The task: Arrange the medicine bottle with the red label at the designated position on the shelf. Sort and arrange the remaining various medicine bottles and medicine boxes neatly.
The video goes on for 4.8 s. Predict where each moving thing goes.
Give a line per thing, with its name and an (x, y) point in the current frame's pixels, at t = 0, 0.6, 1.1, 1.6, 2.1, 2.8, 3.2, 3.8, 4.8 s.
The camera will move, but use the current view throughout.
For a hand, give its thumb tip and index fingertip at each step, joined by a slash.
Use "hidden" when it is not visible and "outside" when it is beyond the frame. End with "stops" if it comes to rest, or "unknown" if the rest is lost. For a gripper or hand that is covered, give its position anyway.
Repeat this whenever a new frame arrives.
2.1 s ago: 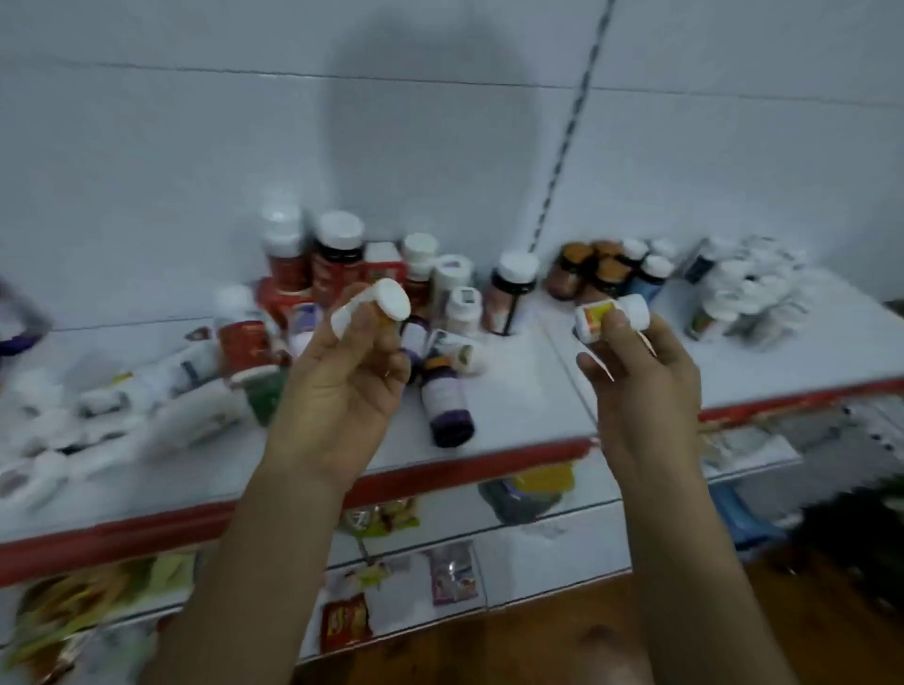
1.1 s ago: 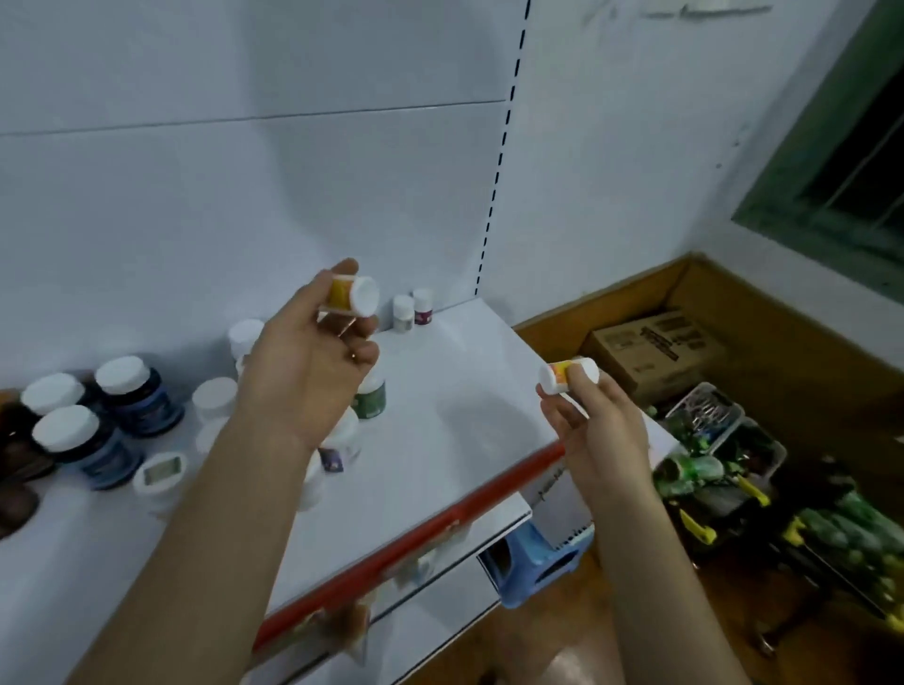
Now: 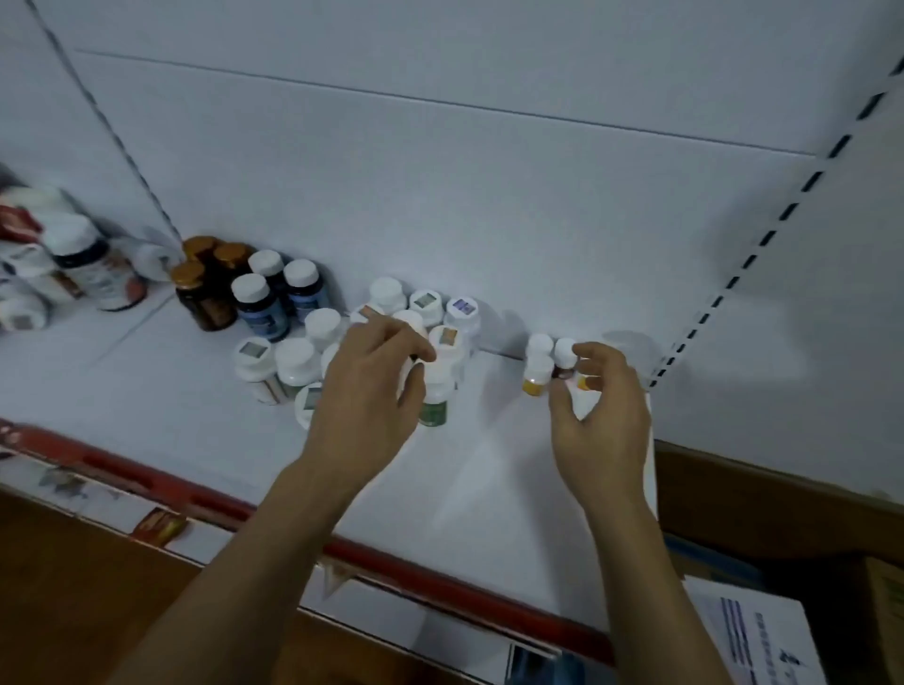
dark bottle with pink and white label: (95, 266) (95, 266) (78, 265) outside outside outside outside outside hidden
left hand: (413, 370)/(422, 359) outside outside outside outside outside outside outside outside
right hand: (557, 382)/(573, 348) (87, 303)/(103, 281) (43, 261)/(58, 226) outside outside outside outside outside outside

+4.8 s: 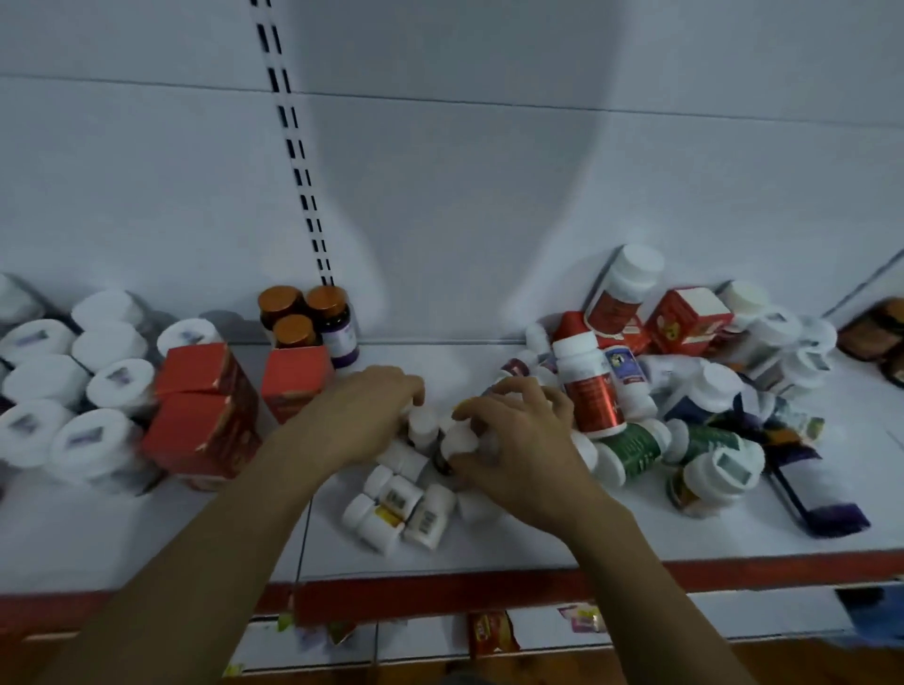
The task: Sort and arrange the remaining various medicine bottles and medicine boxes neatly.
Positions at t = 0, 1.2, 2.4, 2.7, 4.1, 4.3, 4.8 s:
small white bottle with pale label: (421, 427) outside outside outside hidden hidden hidden
small white bottle with dark red label: (456, 446) outside outside outside hidden hidden hidden
white bottle with orange cap sticker: (791, 421) (791, 421) (791, 421) (791, 421) (791, 421) (805, 429) outside
white bottle with red-bordered label: (791, 373) hidden hidden hidden (829, 375) (889, 366) outside
left hand: (390, 413)/(418, 392) outside outside outside (878, 494)/(856, 451) (833, 452)/(832, 398) outside
right hand: (453, 452)/(454, 417) outside outside outside (816, 391)/(796, 361) (865, 366)/(866, 337) outside

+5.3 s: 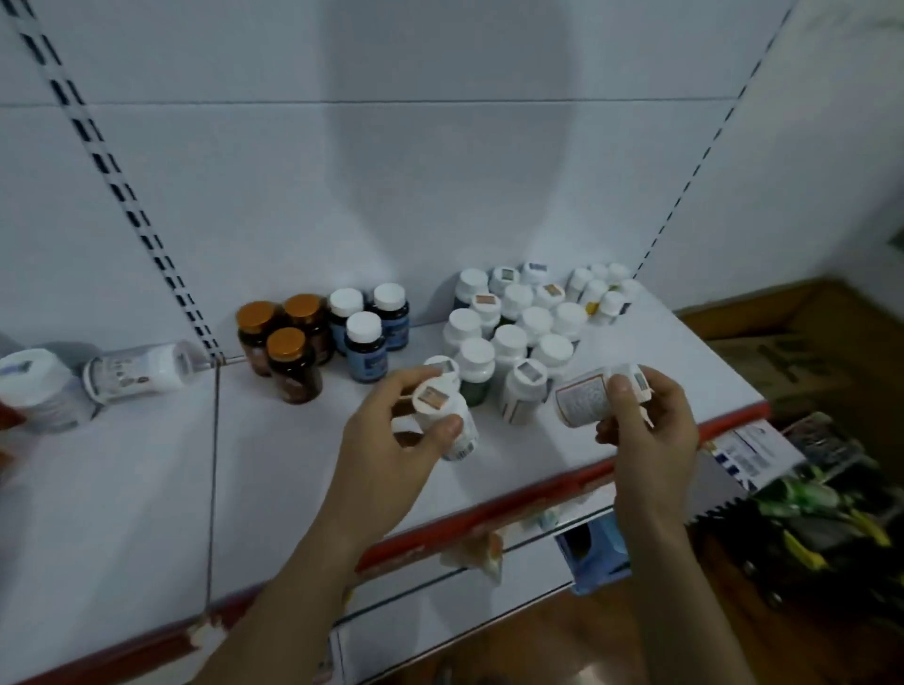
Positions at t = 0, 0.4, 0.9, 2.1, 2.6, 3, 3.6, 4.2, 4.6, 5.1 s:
white bottle with orange cap sticker: (444, 417) (491, 398) (491, 406) stops
large white bottle with barcode: (42, 390) (42, 390) (42, 390) outside outside hidden hidden hidden hidden hidden
large white bottle with barcode: (141, 371) (141, 371) (141, 371) (161, 395) outside outside outside outside outside outside
left hand: (451, 419)/(441, 375) (508, 413)/(499, 379) (267, 431)/(263, 413) outside unknown
right hand: (620, 378)/(625, 371) (586, 380)/(604, 352) (451, 312)/(445, 286) (126, 380)/(150, 371) outside unknown

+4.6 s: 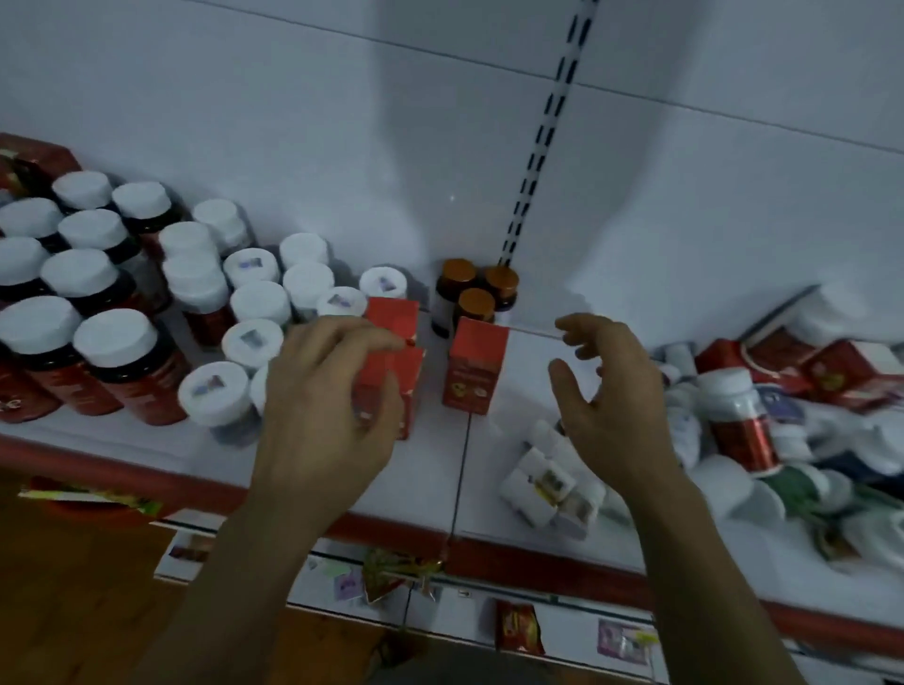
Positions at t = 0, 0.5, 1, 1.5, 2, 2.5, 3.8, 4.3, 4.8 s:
small white bottle with barcode: hidden (585, 506) (557, 448) outside outside outside hidden hidden hidden
small plain white bottle: hidden (632, 386) (702, 409) outside outside outside hidden hidden hidden
left hand: (385, 374)/(392, 346) (562, 454)/(546, 427) (560, 474)/(552, 428) (845, 376)/(835, 367) outside outside outside outside outside
right hand: (553, 363)/(559, 321) (636, 394)/(631, 367) (715, 413)/(701, 387) outside outside outside outside outside outside

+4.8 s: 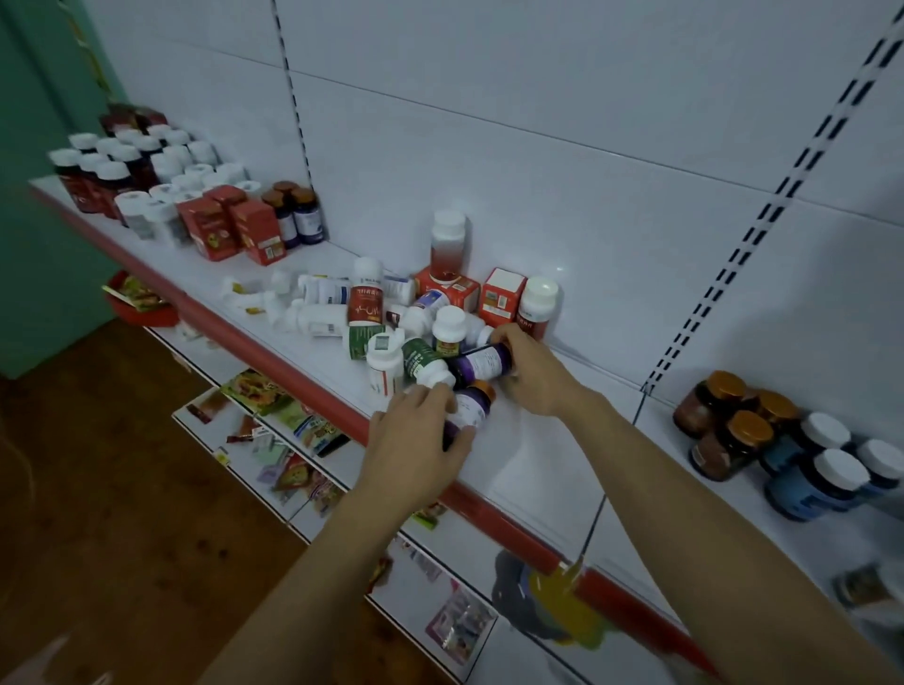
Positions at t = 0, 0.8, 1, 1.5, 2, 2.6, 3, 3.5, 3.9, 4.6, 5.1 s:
purple bottle with orange cap: (465, 411) (326, 263) (251, 229) (286, 208) (292, 226) stops
purple bottle with orange cap: (480, 364) (503, 275) (432, 236) (325, 215) (322, 222) stops
white bottle with red calcium label: (366, 292) (366, 292) (366, 292) (366, 292) (366, 292) (363, 308) (352, 262) (157, 180) (50, 141) (152, 181) (138, 178)
white bottle with red calcium label: (448, 246) (448, 246) (448, 246) (448, 246) (448, 246) (443, 256) (436, 250) (306, 208) (206, 163) (176, 118) (159, 134)
left hand: (471, 425)/(453, 406) (341, 271)/(308, 231) (259, 222)/(236, 191) (282, 221)/(282, 183) (282, 227)/(285, 202) (379, 279)/(392, 253) (359, 256)/(355, 231) (108, 169)/(142, 176) (13, 123)/(21, 130) (144, 182)/(155, 149) (129, 164)/(131, 159)
right hand: (501, 383)/(495, 352) (533, 279)/(518, 286) (457, 229)/(455, 232) (328, 204)/(323, 181) (320, 202)/(321, 178) (429, 244)/(433, 219) (426, 252)/(433, 216) (295, 185)/(313, 195) (183, 136)/(208, 146) (156, 94)/(166, 86) (134, 110)/(145, 101)

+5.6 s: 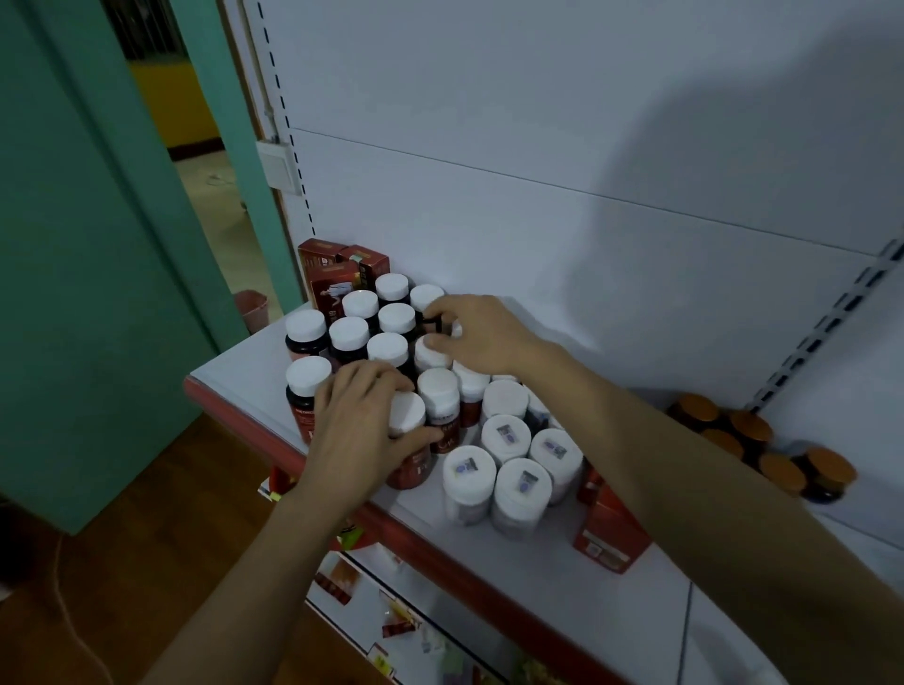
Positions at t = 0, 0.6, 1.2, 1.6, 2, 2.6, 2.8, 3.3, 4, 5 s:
small white bottle with yellow label and barcode: outside outside (796, 676) (898, 668) outside hidden hidden hidden hidden hidden
small white bottle with green marking: (818, 642) (818, 642) (862, 615) outside outside hidden hidden hidden hidden hidden
left hand: (441, 435)/(408, 397) (657, 444)/(661, 415) outside/(812, 658) (837, 608)/outside outside unknown
right hand: (428, 340)/(428, 319) (879, 543)/(867, 496) (860, 624)/(856, 589) outside unknown

